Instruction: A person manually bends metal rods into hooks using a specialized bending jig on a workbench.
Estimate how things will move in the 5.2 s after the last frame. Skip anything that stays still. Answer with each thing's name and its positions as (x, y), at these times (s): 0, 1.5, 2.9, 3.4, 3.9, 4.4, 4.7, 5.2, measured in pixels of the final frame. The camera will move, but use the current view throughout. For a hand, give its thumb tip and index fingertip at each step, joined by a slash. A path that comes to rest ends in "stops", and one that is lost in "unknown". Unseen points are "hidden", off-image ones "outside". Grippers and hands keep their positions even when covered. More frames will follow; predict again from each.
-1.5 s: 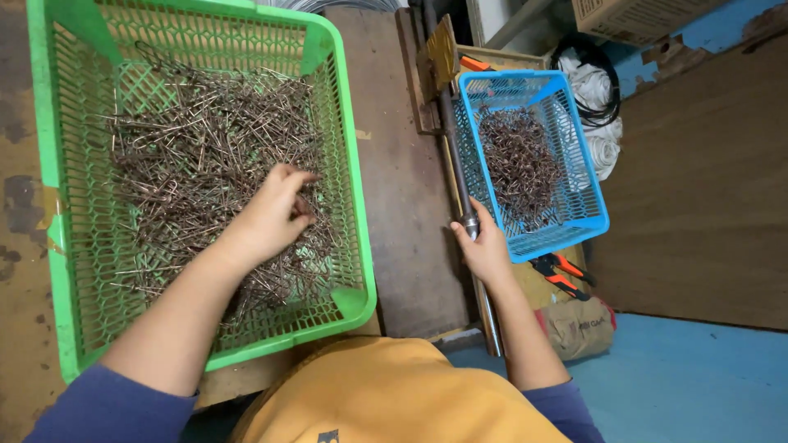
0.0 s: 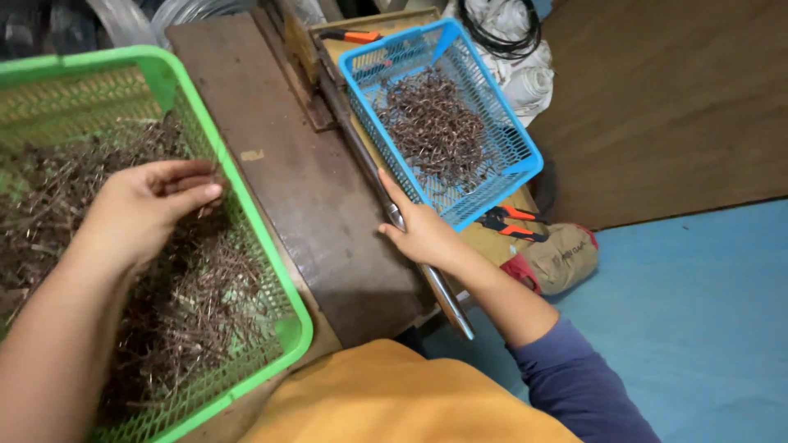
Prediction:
long steel jig lever: (376, 180) (373, 163) (372, 163) stops
small bunch of copper-colored rods: (212, 182) (304, 84) (310, 69) stops
left hand: (219, 194)/(216, 164) (288, 75)/(284, 84) (438, 164)/(441, 103) (436, 173)/(437, 127) (428, 174)/(433, 130) (428, 170)/(435, 123) (430, 172)/(433, 120) (288, 77)/(264, 58)
right hand: (380, 229)/(378, 168) (386, 221)/(386, 166) (383, 219)/(392, 190) (379, 220)/(395, 202) (389, 215)/(394, 210) (387, 213)/(391, 207) (387, 213)/(392, 207) (382, 215)/(387, 188)

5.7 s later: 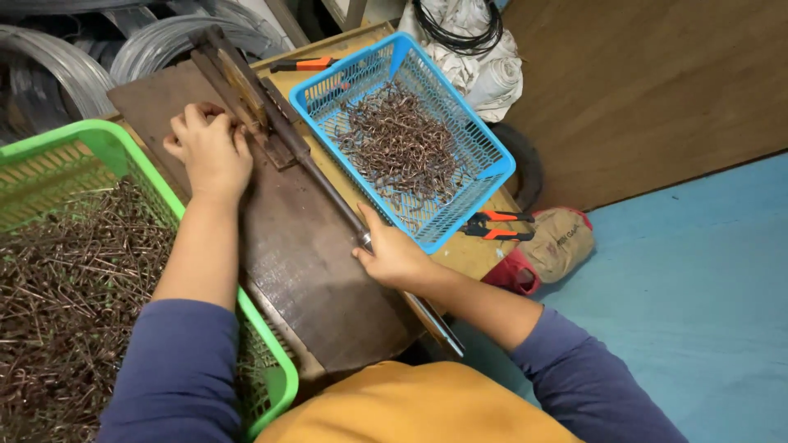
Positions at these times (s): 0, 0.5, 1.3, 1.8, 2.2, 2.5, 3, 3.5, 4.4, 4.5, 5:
small bunch of copper-colored rods: (248, 126) (247, 129) (251, 140) (251, 143) (249, 148) (275, 171) hidden hidden hidden hidden hidden
left hand: (240, 132)/(234, 133) (243, 135)/(232, 134) (246, 151)/(240, 148) (249, 151)/(243, 147) (248, 152)/(246, 147) (264, 175)/(263, 170) (191, 239)/(211, 238) (312, 210)/(275, 130) (178, 339)/(52, 302) (167, 344)/(75, 314) (128, 328)/(122, 306)
right hand: (355, 254)/(362, 206) (357, 252)/(362, 207) (360, 248)/(367, 182) (357, 247)/(363, 188) (357, 250)/(365, 188) (361, 252)/(368, 195) (358, 251)/(363, 208) (358, 250)/(363, 210) (362, 248)/(353, 203) stops

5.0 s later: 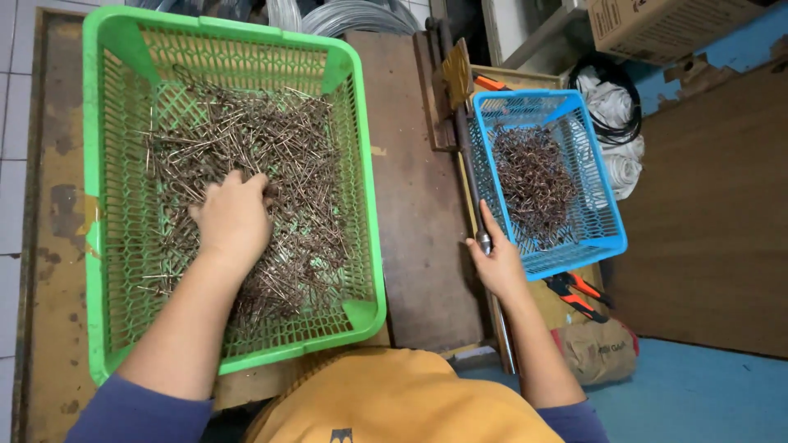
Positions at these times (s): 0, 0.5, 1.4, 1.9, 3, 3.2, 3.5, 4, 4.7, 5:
long steel jig lever: (473, 197) (474, 197) (474, 196) (473, 198) (506, 188) (505, 187) (492, 189) stops
small bunch of copper-colored rods: hidden hidden (268, 178) (291, 177) (403, 108) (407, 107) (410, 103) (410, 113) (397, 108) (416, 110)
left hand: (263, 206)/(267, 187) (264, 195)/(266, 189) (264, 193)/(270, 185) (288, 189)/(285, 172) (385, 104)/(390, 101) (395, 107)/(400, 102) (405, 101)/(401, 102) (394, 102)/(394, 104) (379, 104)/(368, 103) (408, 103)/(392, 101)
right hand: (469, 244)/(481, 200) (470, 244)/(482, 202) (469, 244)/(483, 201) (466, 245)/(482, 201) (506, 248)/(506, 195) (506, 246)/(504, 195) (491, 247)/(500, 195) stops

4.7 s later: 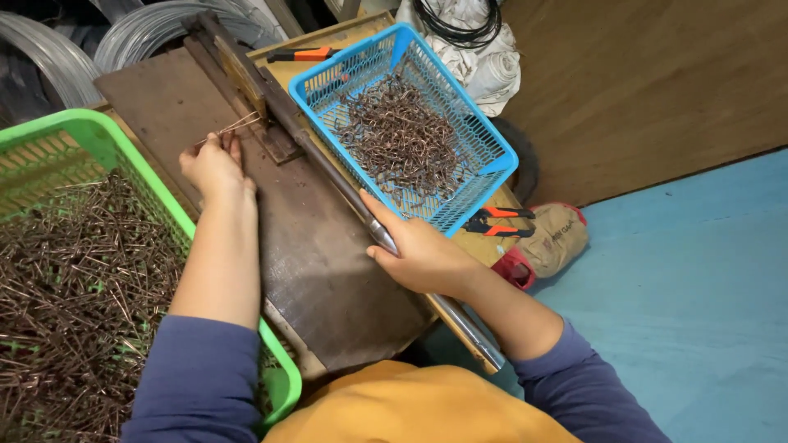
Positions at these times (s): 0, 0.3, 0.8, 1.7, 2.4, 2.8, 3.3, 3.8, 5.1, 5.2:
small bunch of copper-colored rods: (234, 126) (254, 120) (265, 111) (266, 109) (268, 107) (268, 107) hidden hidden (252, 117) (251, 115)
left hand: (210, 133)/(198, 137) (239, 118)/(222, 122) (255, 115)/(241, 122) (256, 112)/(239, 116) (425, 188)/(408, 128) (424, 183)/(408, 131) (420, 185)/(408, 136) (417, 186)/(411, 139) (250, 124)/(243, 123) (250, 124)/(243, 122)
right hand: (372, 253)/(360, 193) (372, 254)/(360, 193) (367, 256)/(360, 200) (367, 252)/(360, 199) (367, 249)/(376, 228) (354, 249)/(369, 218) (364, 241)/(377, 230) (371, 241)/(378, 230) (361, 249)/(357, 195) (361, 248)/(357, 196)

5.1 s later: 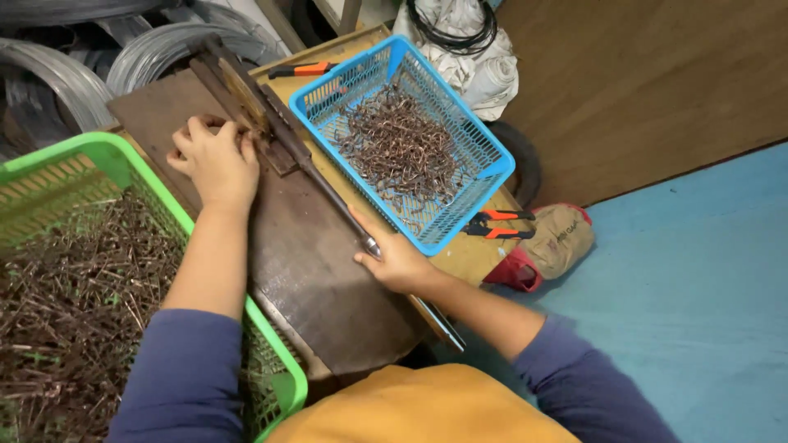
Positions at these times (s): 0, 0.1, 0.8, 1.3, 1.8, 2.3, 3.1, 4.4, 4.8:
long steel jig lever: (335, 202) (335, 200) (347, 188) (335, 202) (338, 203) (334, 202) (343, 203) stops
small bunch of copper-colored rods: (249, 134) (247, 132) (272, 155) (252, 178) (357, 147) hidden hidden hidden hidden
left hand: (247, 141)/(240, 140) (247, 140)/(240, 139) (259, 162)/(256, 158) (233, 193)/(239, 193) (320, 181)/(289, 125) (300, 298)/(233, 220) (161, 352)/(68, 323) (85, 317)/(86, 303) (135, 354)/(120, 337)
right hand: (356, 258)/(351, 206) (356, 258)/(351, 207) (368, 246)/(356, 170) (357, 253)/(354, 207) (358, 254)/(358, 211) (354, 258)/(357, 204) (360, 254)/(354, 202) stops

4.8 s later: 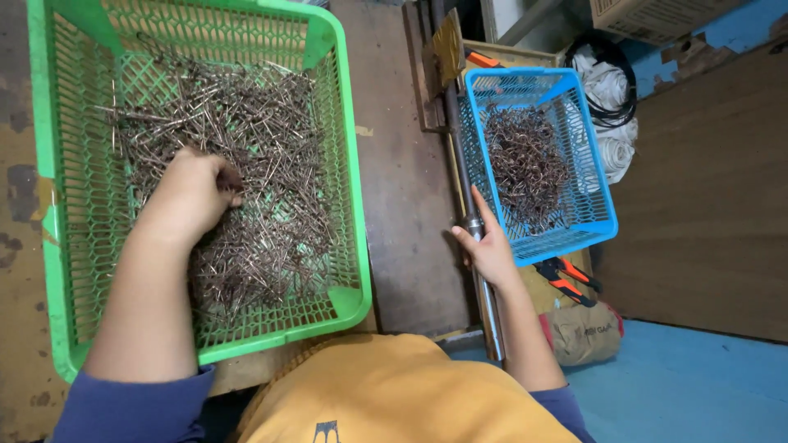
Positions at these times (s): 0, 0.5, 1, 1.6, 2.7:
long steel jig lever: (465, 182) (463, 179) (463, 179) (461, 183) (494, 170)
small bunch of copper-colored rods: hidden (246, 200) (253, 171) (381, 121) (406, 85)
left hand: (236, 204)/(232, 184) (245, 202)/(238, 196) (248, 176)/(246, 166) (388, 115)/(377, 97) (401, 79)/(393, 75)
right hand: (455, 229)/(475, 185) (451, 228)/(473, 184) (452, 229)/(472, 185) (450, 240)/(471, 186) (489, 230)/(497, 171)

